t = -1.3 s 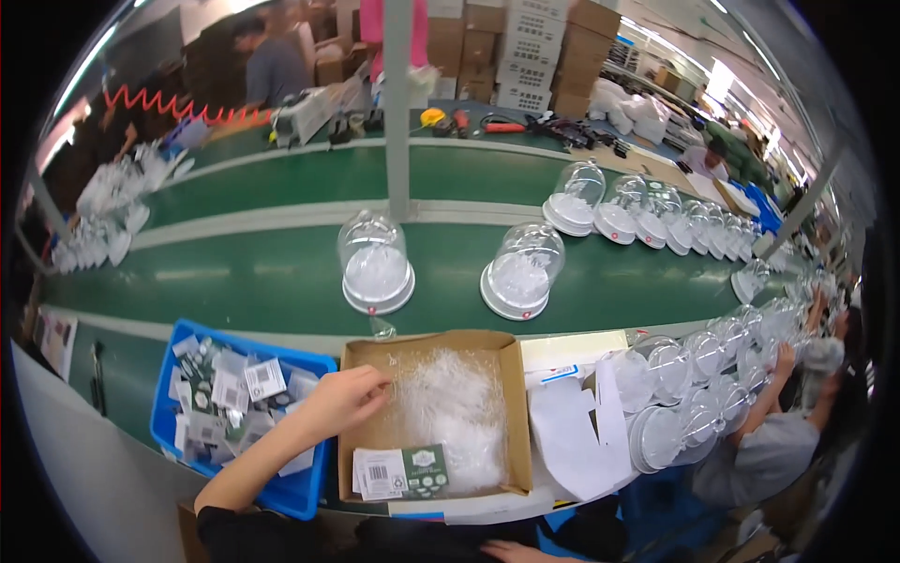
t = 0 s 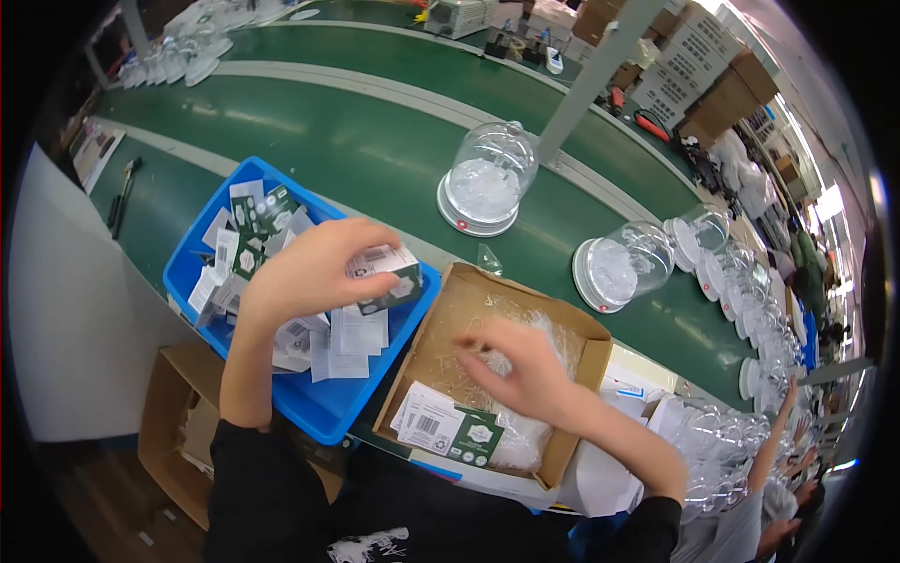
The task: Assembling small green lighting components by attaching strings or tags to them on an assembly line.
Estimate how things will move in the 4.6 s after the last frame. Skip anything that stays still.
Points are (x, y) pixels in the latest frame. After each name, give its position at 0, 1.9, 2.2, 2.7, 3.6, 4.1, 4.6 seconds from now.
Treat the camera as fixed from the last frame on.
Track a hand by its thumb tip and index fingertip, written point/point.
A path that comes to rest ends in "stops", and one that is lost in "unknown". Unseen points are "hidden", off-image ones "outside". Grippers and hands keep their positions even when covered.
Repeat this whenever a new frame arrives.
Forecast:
green and white folded tag: (387, 277) (442, 139) (441, 134) (427, 134) (412, 119) (409, 121) (396, 113)
left hand: (391, 283)/(390, 250) (442, 124)/(458, 110) (439, 116)/(445, 110) (442, 111)/(448, 106) (424, 113)/(430, 102) (420, 117)/(424, 103) (411, 111)/(412, 102)
right hand: (466, 366)/(458, 338) (478, 120)/(478, 129) (470, 118)/(477, 128) (457, 118)/(456, 128) (434, 113)/(441, 117) (424, 111)/(431, 114) (415, 110)/(423, 112)

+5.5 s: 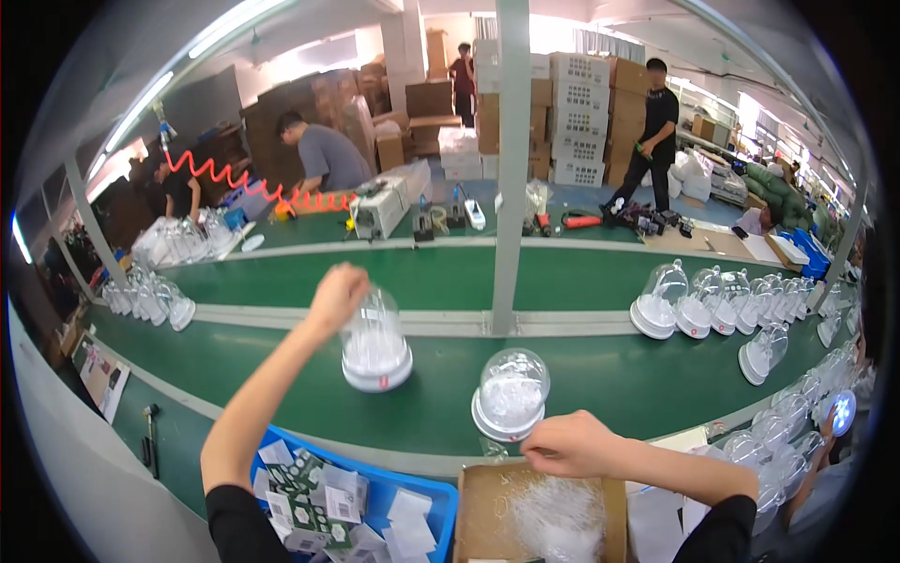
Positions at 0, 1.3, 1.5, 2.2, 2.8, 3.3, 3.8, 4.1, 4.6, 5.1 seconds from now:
clear dome lamp with white base: (374, 342) (262, 267) stops
green and white folded tag: hidden hidden (401, 535) (458, 530) (437, 517) (426, 448) (416, 383) (415, 378) (405, 373) (411, 358)
left hand: (363, 288)/(362, 286) (407, 533)/(417, 517) (407, 540)/(417, 530) (443, 545)/(447, 519) (434, 511)/(449, 493) (414, 445)/(430, 433) (409, 376)/(415, 362) (407, 368)/(416, 355) (421, 365)/(420, 356) (421, 359)/(418, 346)
right hand: (533, 456)/(533, 452) (567, 532)/(564, 527) (544, 548)/(542, 544) (472, 543)/(466, 527) (473, 491)/(470, 492) (470, 433)/(463, 435) (450, 358)/(452, 361) (449, 354)/(450, 355) (439, 361)/(444, 360) (431, 352)/(435, 350)

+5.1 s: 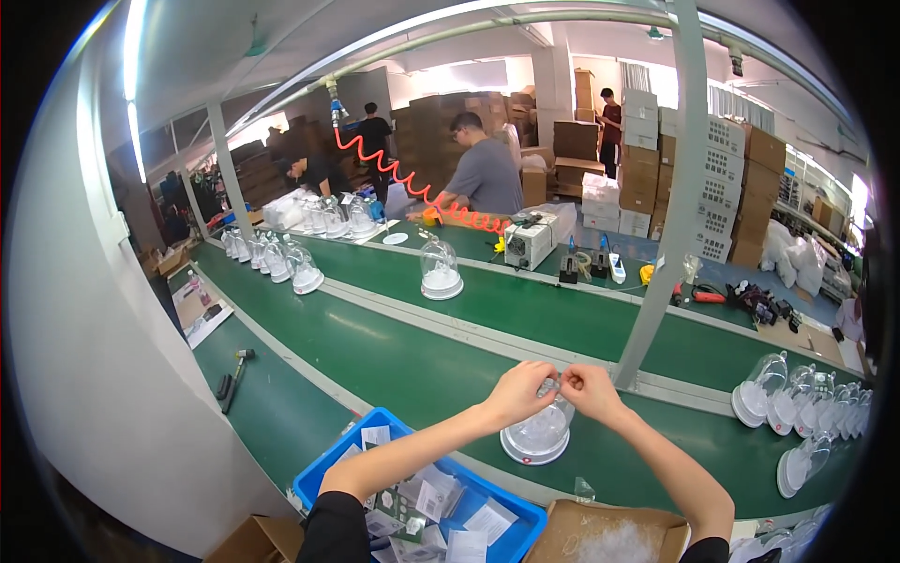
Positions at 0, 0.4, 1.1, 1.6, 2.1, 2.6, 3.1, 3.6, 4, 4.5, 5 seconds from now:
clear dome lamp with white base: (537, 422) (537, 422) (520, 419) (560, 318) (555, 296) (525, 286) (557, 321) stops
left hand: (552, 391)/(553, 379) (551, 389)/(549, 382) (528, 389)/(532, 377) (554, 287)/(551, 277) (544, 275)/(548, 252) (551, 294)/(555, 283) (593, 434)/(602, 432) (587, 550)/(593, 546) outside outside (623, 559)/(627, 549)
right hand: (562, 388)/(565, 386) (559, 386)/(563, 388) (592, 427)/(602, 415) (628, 494)/(645, 440) (607, 480)/(624, 426) (595, 470)/(613, 426) (581, 469)/(608, 415) (631, 555)/(636, 535) (638, 559)/(643, 558) (644, 554)/(648, 554) (653, 558)/(657, 553)

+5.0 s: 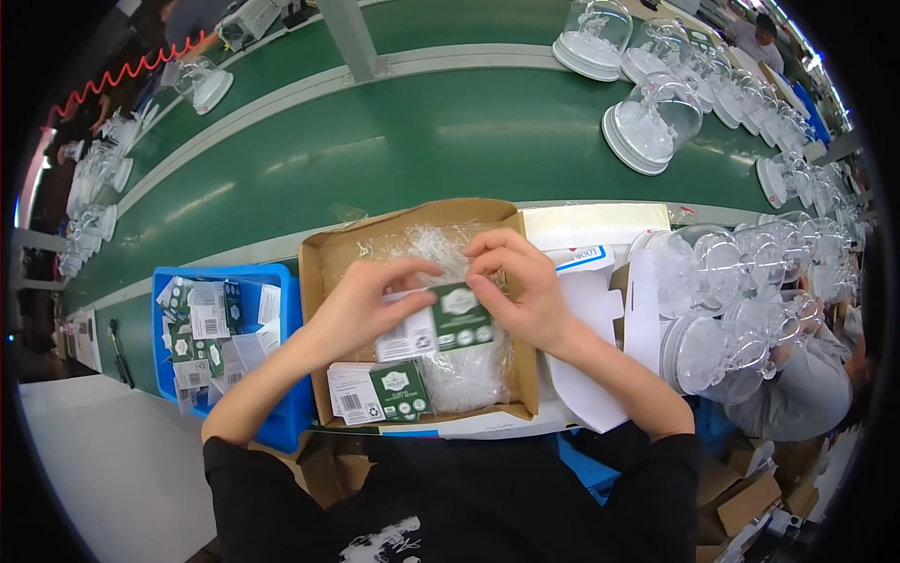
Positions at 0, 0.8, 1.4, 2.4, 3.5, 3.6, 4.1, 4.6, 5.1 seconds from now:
green and white folded tag: (436, 322) (491, 273) (465, 281) (451, 282) (449, 290) (452, 289) (457, 277) stops
left hand: (427, 293)/(433, 275) (491, 264)/(499, 242) (489, 274)/(499, 248) (466, 251)/(467, 246) (469, 251)/(480, 231) (470, 252)/(479, 232) (477, 261)/(484, 240) (476, 268)/(483, 254) (455, 266)/(460, 256)
right hand: (474, 280)/(476, 272) (495, 266)/(501, 255) (543, 230)/(538, 232) (507, 236)/(505, 231) (483, 266)/(484, 257) (480, 265)/(483, 256) (487, 259)/(494, 251) (483, 276)/(491, 265) (463, 274)/(465, 260)

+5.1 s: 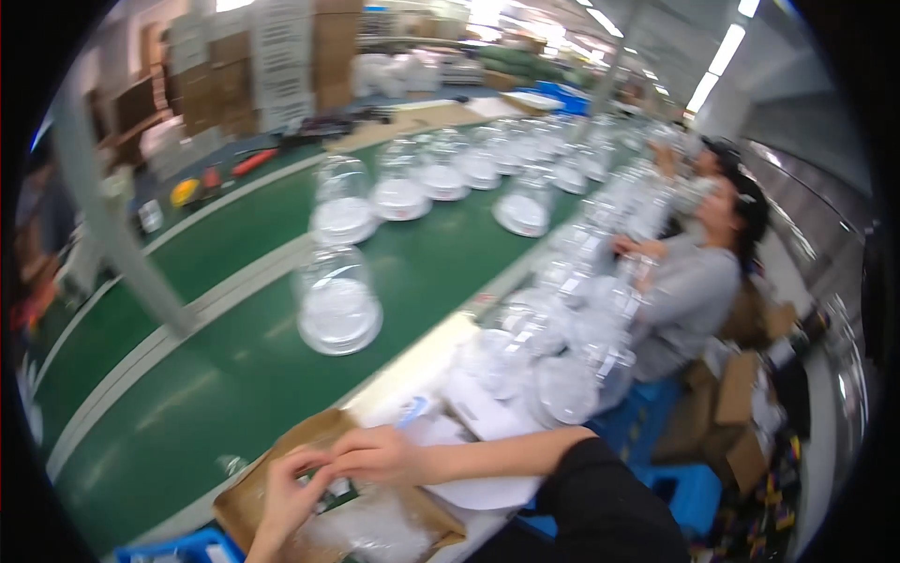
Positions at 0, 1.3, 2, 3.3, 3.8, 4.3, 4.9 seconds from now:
green and white folded tag: (333, 491) (337, 492) (325, 483) (353, 464) (334, 435) (349, 487) (348, 482)
left hand: (336, 471)/(336, 462) (332, 472)/(334, 458) (302, 446)/(322, 449) (352, 456)/(352, 456) (318, 446)/(326, 444) (335, 462)/(336, 440) (339, 465)/(339, 457)
right hand: (345, 476)/(339, 466) (346, 472)/(349, 466) (343, 464)/(336, 457) (375, 454)/(372, 452) (357, 453)/(350, 445) stops

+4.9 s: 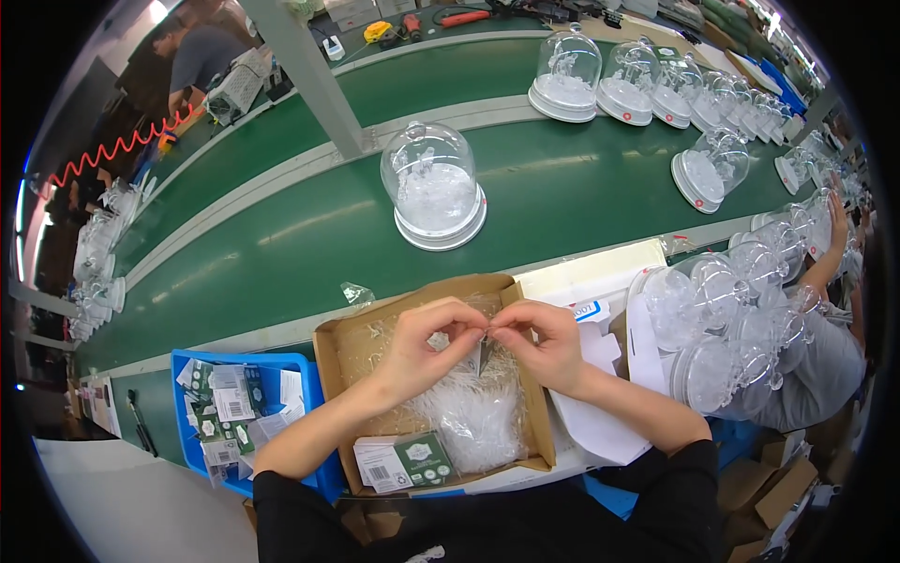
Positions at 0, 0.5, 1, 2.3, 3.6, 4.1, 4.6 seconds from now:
clear dome lamp with white base: (432, 186) (432, 186) (432, 186) (432, 186) (432, 186) (432, 186) (284, 184)
green and white folded tag: (477, 355) (485, 354) (481, 347) (354, 175) (339, 181) (286, 175) (244, 172)
left hand: (477, 333)/(482, 324) (480, 333)/(478, 315) (476, 322)/(468, 309) (349, 162)/(341, 145) (347, 157)/(346, 148) (328, 162)/(323, 156) (252, 133)/(252, 134)
right hand: (499, 332)/(495, 322) (499, 332)/(497, 324) (492, 323)/(489, 313) (390, 133)/(392, 136) (353, 151)/(357, 149) (347, 154)/(353, 149) (482, 233)/(496, 180)

